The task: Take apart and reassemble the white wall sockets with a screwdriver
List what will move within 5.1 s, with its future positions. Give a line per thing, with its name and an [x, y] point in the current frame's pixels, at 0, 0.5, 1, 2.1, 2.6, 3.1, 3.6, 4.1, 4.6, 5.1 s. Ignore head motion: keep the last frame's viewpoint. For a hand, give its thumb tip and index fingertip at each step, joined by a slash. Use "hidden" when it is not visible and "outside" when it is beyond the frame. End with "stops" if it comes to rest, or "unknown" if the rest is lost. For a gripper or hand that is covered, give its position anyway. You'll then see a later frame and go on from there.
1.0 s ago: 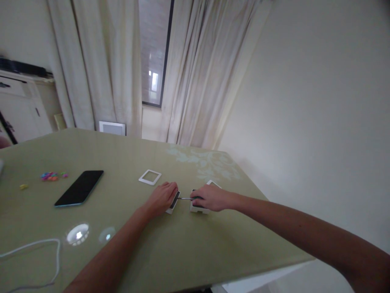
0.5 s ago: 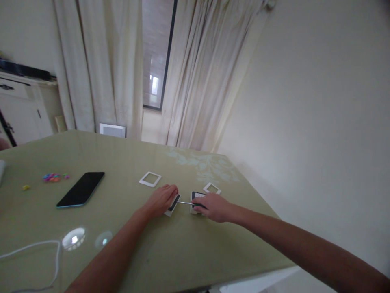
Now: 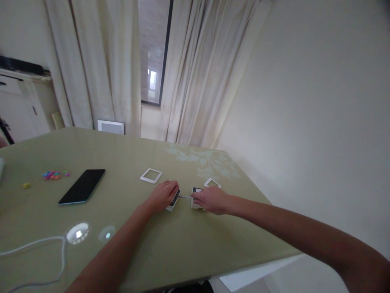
green-handled screwdriver: [193, 198] [197, 201] [200, 195] [195, 195] [199, 209] [205, 203] [187, 170] [189, 171] [188, 173] [184, 173]
white rocker plate: hidden hidden [160, 178] [146, 185] stops
white rocker plate: hidden hidden [168, 193] hidden [160, 174] [157, 181] [155, 189] stops
left hand: [178, 188]/[177, 193] [179, 187]/[179, 191] [161, 171]/[160, 176] [178, 185]/[177, 192] [162, 175]/[164, 174] [170, 184]/[174, 183] [177, 189]/[178, 189] stops
right hand: [196, 202]/[194, 200] [195, 204]/[194, 206] [201, 199]/[195, 194] [193, 196]/[191, 199] [198, 213]/[195, 204] [205, 200]/[214, 194] [184, 165]/[186, 163] [185, 168]/[186, 166] [183, 165]/[187, 167] [180, 173]/[181, 175]

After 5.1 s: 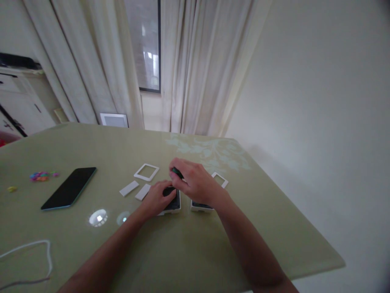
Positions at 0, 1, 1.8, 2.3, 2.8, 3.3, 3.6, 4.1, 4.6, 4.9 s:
green-handled screwdriver: [176, 173] [176, 174] [194, 175] [194, 180] [199, 183] [167, 197] [168, 200] stops
white wall switch box: [171, 201] [171, 202] [168, 201] [168, 201] [168, 201] [165, 206] stops
white rocker plate: [143, 192] [143, 192] [144, 190] [158, 200] [162, 195] [161, 201] hidden hidden hidden hidden
left hand: [176, 190]/[178, 189] [176, 190]/[179, 190] [149, 188]/[149, 183] [167, 190]/[165, 188] [170, 186]/[168, 186] [166, 189]/[165, 189] [165, 190]/[166, 189] [168, 188]/[167, 190] stops
right hand: [170, 174]/[172, 175] [171, 176]/[170, 174] [201, 175]/[209, 176] [202, 181]/[207, 184] [212, 180]/[215, 177] [167, 199]/[165, 192] [169, 204]/[164, 198] [168, 207]/[165, 201] [168, 206]/[166, 200] [168, 207]/[166, 203]

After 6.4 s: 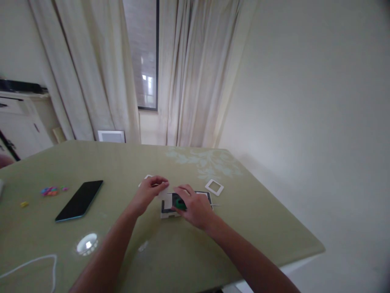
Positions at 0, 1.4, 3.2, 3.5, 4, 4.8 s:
green-handled screwdriver: [182, 204] [185, 211] [184, 214] [197, 198] [212, 190] [213, 191]
white wall switch box: [171, 207] [173, 205] [174, 206] [175, 205] [181, 201] [172, 199]
white square cover frame: [147, 179] [147, 179] [150, 183] [154, 182] [202, 192] [202, 200]
white square cover frame: [214, 187] [214, 187] [174, 203] [176, 203] [181, 199] [172, 197]
white rocker plate: [166, 190] [176, 201] [176, 201] [179, 201] [177, 199] [174, 197]
left hand: [168, 184]/[167, 184] [177, 192]/[178, 193] [156, 187]/[155, 185] [157, 188]/[156, 190] [189, 205]/[189, 191] [177, 207]/[176, 188]
right hand: [175, 210]/[173, 191] [187, 212]/[180, 200] [175, 217]/[177, 207] [187, 195]/[189, 190] [205, 190]/[205, 192] [208, 193]/[207, 193]

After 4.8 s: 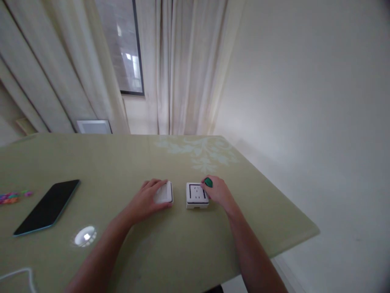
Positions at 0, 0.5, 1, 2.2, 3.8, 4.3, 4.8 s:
green-handled screwdriver: [208, 182] [204, 190] [183, 183] [176, 180] hidden [186, 172] [193, 175]
white wall switch box: [163, 195] [159, 188] [151, 183] [149, 180] [167, 181] [165, 182] [170, 189]
white wall socket box: [197, 195] [195, 194] [175, 185] [167, 178] [185, 176] [182, 177] [191, 183]
white square cover frame: [197, 193] [195, 192] [176, 183] [167, 176] [185, 175] [182, 174] [191, 177]
white square cover frame: [163, 193] [159, 186] [151, 180] [149, 178] [166, 179] stops
white rocker plate: [165, 192] [161, 186] [154, 179] [152, 177] [171, 178] [169, 179] [174, 185]
white rocker plate: [159, 195] [156, 189] [147, 180] [146, 178] [163, 180] [162, 181] [167, 186]
left hand: [170, 202]/[168, 182] [165, 194]/[163, 176] [155, 187]/[155, 174] [153, 185]/[145, 170] [164, 187]/[159, 173] [163, 187]/[159, 171] [165, 185]/[161, 172]
right hand: [203, 185]/[202, 184] [193, 208]/[196, 183] [171, 193]/[179, 177] [166, 187]/[168, 172] unknown

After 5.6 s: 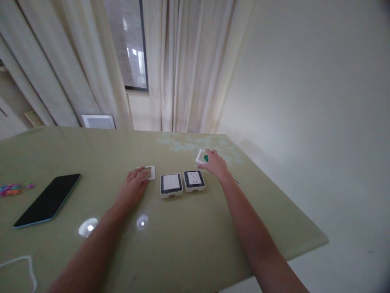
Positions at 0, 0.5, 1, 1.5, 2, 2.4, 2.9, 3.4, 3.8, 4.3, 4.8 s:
green-handled screwdriver: [207, 159] [202, 162] [220, 178] [198, 175] [196, 178] [197, 181] [198, 198] [197, 202] [206, 200] [202, 202] [196, 198]
white wall switch box: [171, 186] [172, 187] [180, 194] [173, 200] [173, 202] [173, 202] [176, 205] [176, 203] [177, 204] [177, 203] [174, 201]
white wall socket box: [194, 181] [194, 181] [215, 180] [200, 185] stops
white square cover frame: [203, 158] [195, 164] stops
white rocker plate: [175, 181] [175, 183] [184, 190] [176, 198] [175, 200] [175, 200] [177, 202] [177, 202] [176, 202] [177, 197] [174, 195]
white rocker plate: [168, 182] [168, 185] [177, 191] [169, 199] [169, 201] [170, 201] [173, 204] [173, 204] hidden hidden hidden
left hand: [146, 177]/[150, 172] [173, 191]/[172, 177] [182, 202]/[180, 184] [179, 212]/[179, 190] [181, 212]/[179, 193] [179, 215]/[178, 196] [180, 209]/[181, 201] [179, 207]/[181, 198] [178, 207]/[181, 199] [176, 202]/[181, 197] [174, 193]/[177, 192]
right hand: [198, 167]/[205, 154] [193, 170]/[193, 159] [216, 190]/[212, 174] [197, 155]/[202, 166] [198, 160]/[202, 170] [202, 161]/[205, 172] [194, 198]/[199, 195] [202, 202]/[202, 202] [204, 206]/[209, 203] [205, 206]/[206, 202] [199, 199]/[199, 195]

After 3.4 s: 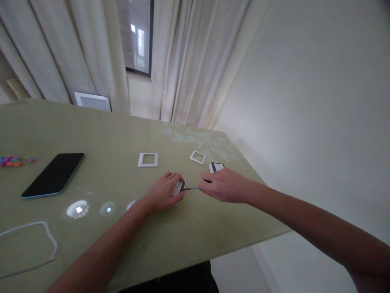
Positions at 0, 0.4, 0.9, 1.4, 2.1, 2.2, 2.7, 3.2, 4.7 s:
green-handled screwdriver: [200, 188] [208, 187] [204, 189] [199, 185] [201, 179] [201, 179] [200, 184] [196, 179] [196, 174]
white wall switch box: [178, 189] [178, 189] [179, 189] [175, 187] [175, 185] [175, 184] [173, 184] [172, 184] [168, 183]
white rocker plate: [179, 188] [178, 188] [179, 183] [175, 182] hidden hidden hidden [174, 181] [170, 180]
white rocker plate: [175, 190] hidden hidden hidden hidden hidden hidden hidden [164, 178]
left hand: [182, 192]/[184, 185] [181, 192]/[184, 185] [180, 187]/[184, 183] [177, 179]/[180, 179] [178, 177]/[178, 176] [178, 177]/[177, 176] [176, 175]/[177, 176] [169, 173]/[176, 175] [172, 175]/[174, 174]
right hand: [205, 189]/[205, 189] [206, 192]/[210, 190] [207, 192]/[207, 189] [202, 186]/[201, 183] [200, 183]/[201, 179] [199, 182]/[200, 182] [198, 181]/[199, 188] [198, 181]/[199, 176] [194, 174]/[196, 168]

